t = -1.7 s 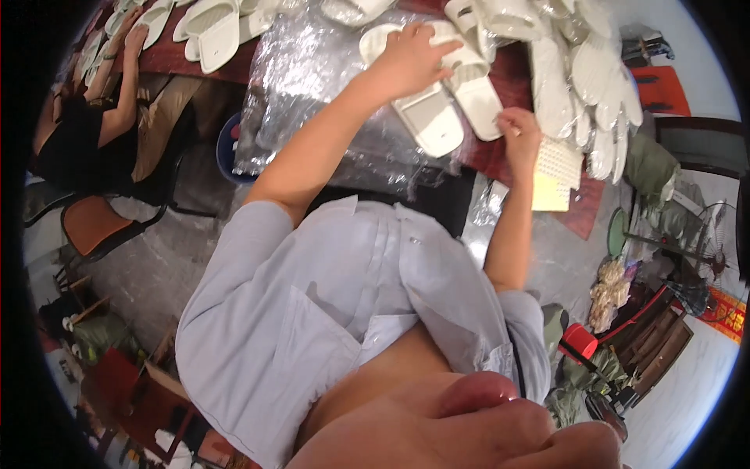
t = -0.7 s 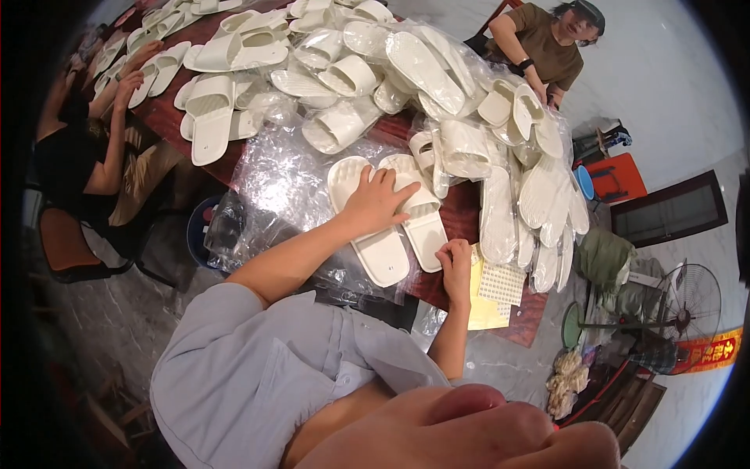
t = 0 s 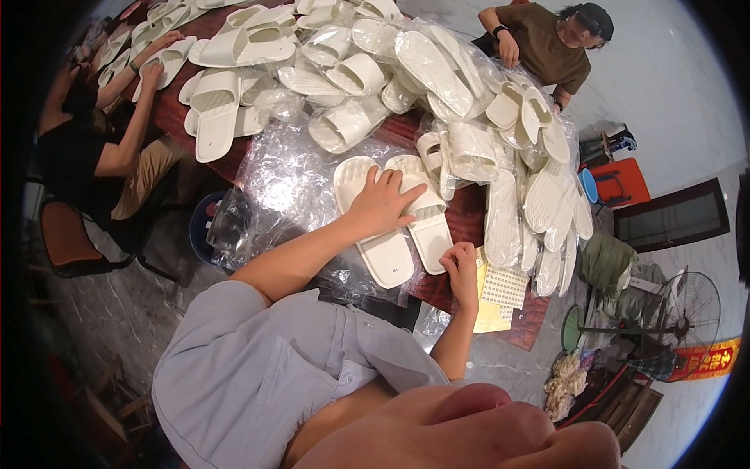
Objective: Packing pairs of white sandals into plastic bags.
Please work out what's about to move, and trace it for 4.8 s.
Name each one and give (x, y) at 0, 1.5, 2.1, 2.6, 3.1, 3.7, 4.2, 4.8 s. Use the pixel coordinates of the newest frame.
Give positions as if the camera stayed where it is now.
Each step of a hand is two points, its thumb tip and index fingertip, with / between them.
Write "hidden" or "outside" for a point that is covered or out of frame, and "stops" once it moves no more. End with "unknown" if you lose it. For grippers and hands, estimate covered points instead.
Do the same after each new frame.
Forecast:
white slide sandal: (374, 224) (374, 224) (374, 224) (374, 224) (376, 220) (379, 220) (384, 220) (418, 189)
white slide sandal: (422, 213) (422, 213) (422, 213) (422, 213) (422, 213) (422, 213) (420, 184) (437, 172)
left hand: (412, 220)/(424, 188) (413, 220)/(425, 187) (413, 219)/(424, 186) (416, 209)/(426, 175) (338, 194)/(343, 173) (341, 193)/(346, 175) (350, 195)/(350, 165) (360, 213)/(364, 181)
right hand: (442, 263)/(448, 259) (445, 262)/(450, 252) (552, 155)/(609, 141) (430, 238)/(429, 231) (399, 247)/(394, 221) (466, 224)/(465, 200) (397, 217)/(399, 210) (435, 188)/(427, 174)

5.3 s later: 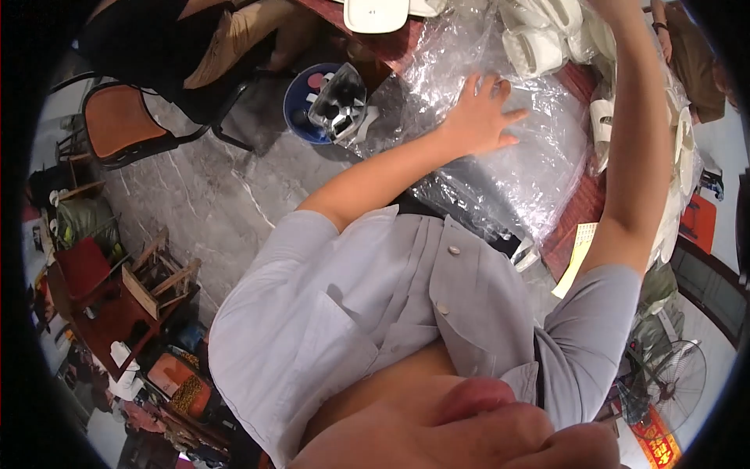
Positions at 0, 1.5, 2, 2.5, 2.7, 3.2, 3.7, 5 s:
stack of clear plastic bags: (492, 135) (512, 179) (498, 158) (492, 161) (496, 169) (493, 159) (498, 165) (494, 151)
left hand: (516, 141)/(527, 115) (458, 95)/(456, 89) (358, 54)/(353, 38) (380, 149)/(395, 136) (413, 145)/(424, 143) (400, 125)/(402, 103) (517, 136)/(553, 103) (482, 159)/(512, 130)
right hand: outside (526, 159)/(532, 123) (494, 153)/(504, 120) (504, 151)/(513, 118) (511, 150)/(519, 116) (502, 150)/(508, 119) (491, 167)/(503, 138) (543, 174)/(558, 166)

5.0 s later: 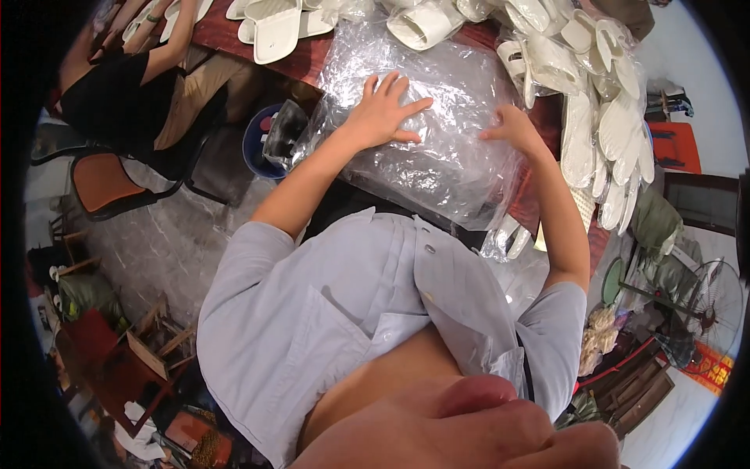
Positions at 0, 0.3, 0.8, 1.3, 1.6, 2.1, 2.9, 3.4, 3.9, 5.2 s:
stack of clear plastic bags: (422, 127) (431, 112) (433, 106) (429, 105) (401, 117) stops
clear plastic bag: (424, 26) (424, 26) (424, 26) (424, 26) (424, 26) (424, 26) (424, 31) outside (418, 80) (436, 97)
white slide sandal: (424, 26) (424, 26) (424, 26) (424, 26) (424, 26) (424, 26) (424, 33) outside (442, 81) (442, 109)
white slide sandal: hidden hidden hidden hidden hidden hidden hidden outside (394, 68) (456, 75)
left hand: (417, 140)/(433, 102) (422, 124)/(438, 86) (417, 111)/(423, 77) (414, 113)/(421, 78) (408, 111)/(418, 77) (454, 114)/(463, 91) (462, 122)/(468, 96) (468, 127)/(474, 99) (413, 103)/(423, 91) outside
right hand: (483, 137)/(497, 125) (501, 93)/(511, 79) (484, 96)/(462, 85) (493, 187)/(466, 130) (489, 192)/(468, 132) (487, 189)/(465, 128) (424, 43)/(448, 21) outside (475, 71)/(485, 90) (454, 129)/(459, 127)

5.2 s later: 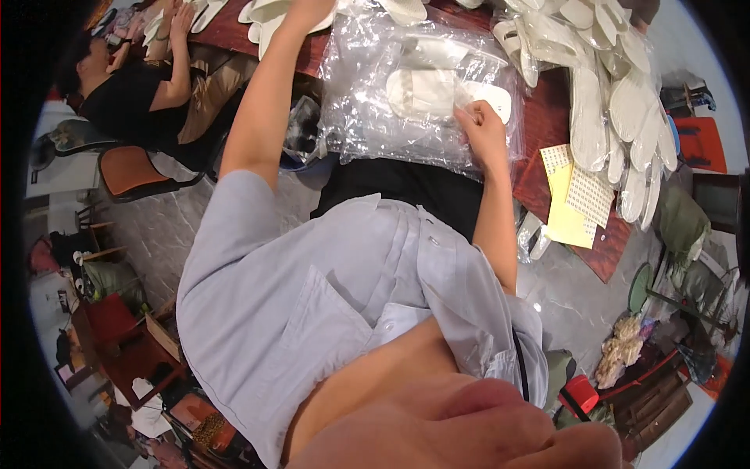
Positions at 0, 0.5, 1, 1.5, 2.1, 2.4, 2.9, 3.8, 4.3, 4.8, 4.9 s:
clear plastic bag: (434, 82) (432, 75) (435, 83) (422, 88) (398, 87) (412, 101) (419, 93) stops
white slide sandal: (445, 96) (445, 99) (441, 112) (412, 108) (450, 127) (445, 133) (476, 127) (611, 183) (395, 75) (451, 86) (442, 87)
white slide sandal: (445, 55) (442, 49) (442, 49) (429, 50) (471, 73) (469, 70) (489, 78) (590, 169) (430, 53) (502, 90) (497, 90)
left hand: outside (366, 24)/(356, 13) (366, 24)/(366, 13) (375, 34)/(376, 26) (369, 33)/(376, 8) (435, 103)/(443, 60) (438, 111)/(444, 64) (445, 109)/(453, 69) (446, 91)/(445, 58) (397, 92)/(403, 62) (376, 93)/(381, 67)
right hand: (458, 115)/(465, 114) (499, 107)/(497, 104) (489, 103)/(473, 103) (437, 109)/(428, 95) (468, 129)/(459, 118) (462, 126)/(448, 112) (499, 131)/(493, 123) (617, 176)/(621, 164) (436, 67)/(426, 56) (472, 87)/(471, 79) (483, 99)/(478, 86)

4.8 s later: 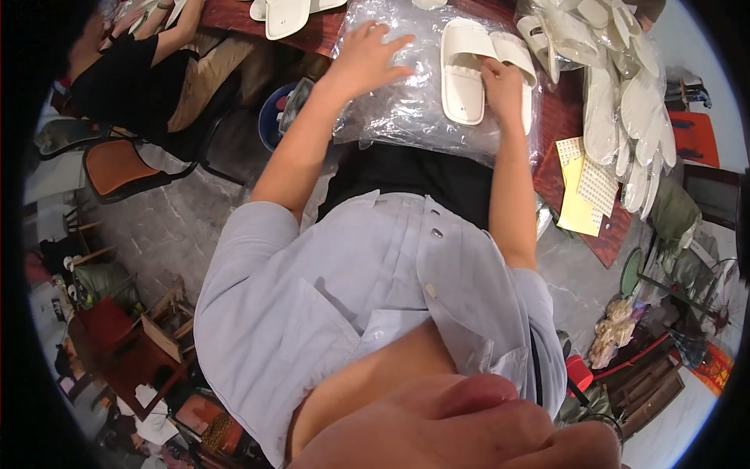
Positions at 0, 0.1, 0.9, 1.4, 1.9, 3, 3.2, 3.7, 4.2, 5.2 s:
left hand: (407, 76)/(414, 44) (383, 76)/(389, 49) (430, 150)/(447, 135) (422, 140)/(435, 140) (438, 123)/(451, 104) (459, 94)/(483, 72) (455, 91)/(483, 73) stops
right hand: (482, 71)/(480, 63) (495, 84)/(489, 71) (506, 140)/(510, 138) (510, 136)/(515, 132) (511, 135)/(517, 134) (500, 139)/(506, 135) (501, 142)/(509, 138) stops

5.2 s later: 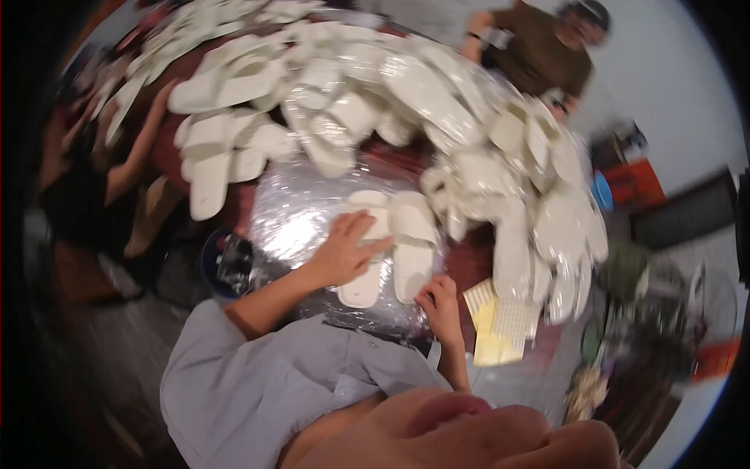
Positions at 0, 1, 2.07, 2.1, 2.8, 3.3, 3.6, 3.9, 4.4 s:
white slide sandal: (363, 249) (363, 249) (369, 251) (368, 251) (425, 209) (278, 49) (262, 77) stops
white slide sandal: (414, 245) (414, 245) (416, 228) (416, 227) (446, 193) hidden hidden hidden hidden
white slide sandal: (209, 164) (209, 164) (209, 164) (209, 164) (209, 164) (209, 164) (209, 164) (214, 133) (219, 103)
white slide sandal: (241, 164) (241, 164) (241, 164) (241, 164) (241, 164) (241, 164) (241, 164) (253, 132) (248, 107)
white slide sandal: (265, 135) (265, 135) (265, 135) (265, 135) (265, 135) (265, 135) (265, 135) (261, 119) (261, 93)
left hand: (368, 261)/(392, 241) (372, 260)/(399, 240) (380, 249)/(392, 220) (378, 244)/(385, 212) (388, 218)/(390, 194) (417, 258)/(425, 229) (404, 257)/(409, 229) (405, 264)/(408, 236) (405, 264)/(407, 236)
right hand: (417, 304)/(423, 299) (422, 301)/(435, 288) (391, 270)/(388, 245) (390, 265)/(387, 241) (441, 210)/(438, 198) (296, 20)/(297, 8) (232, 194)/(202, 202) (248, 158)/(213, 159) (243, 128)/(219, 126)

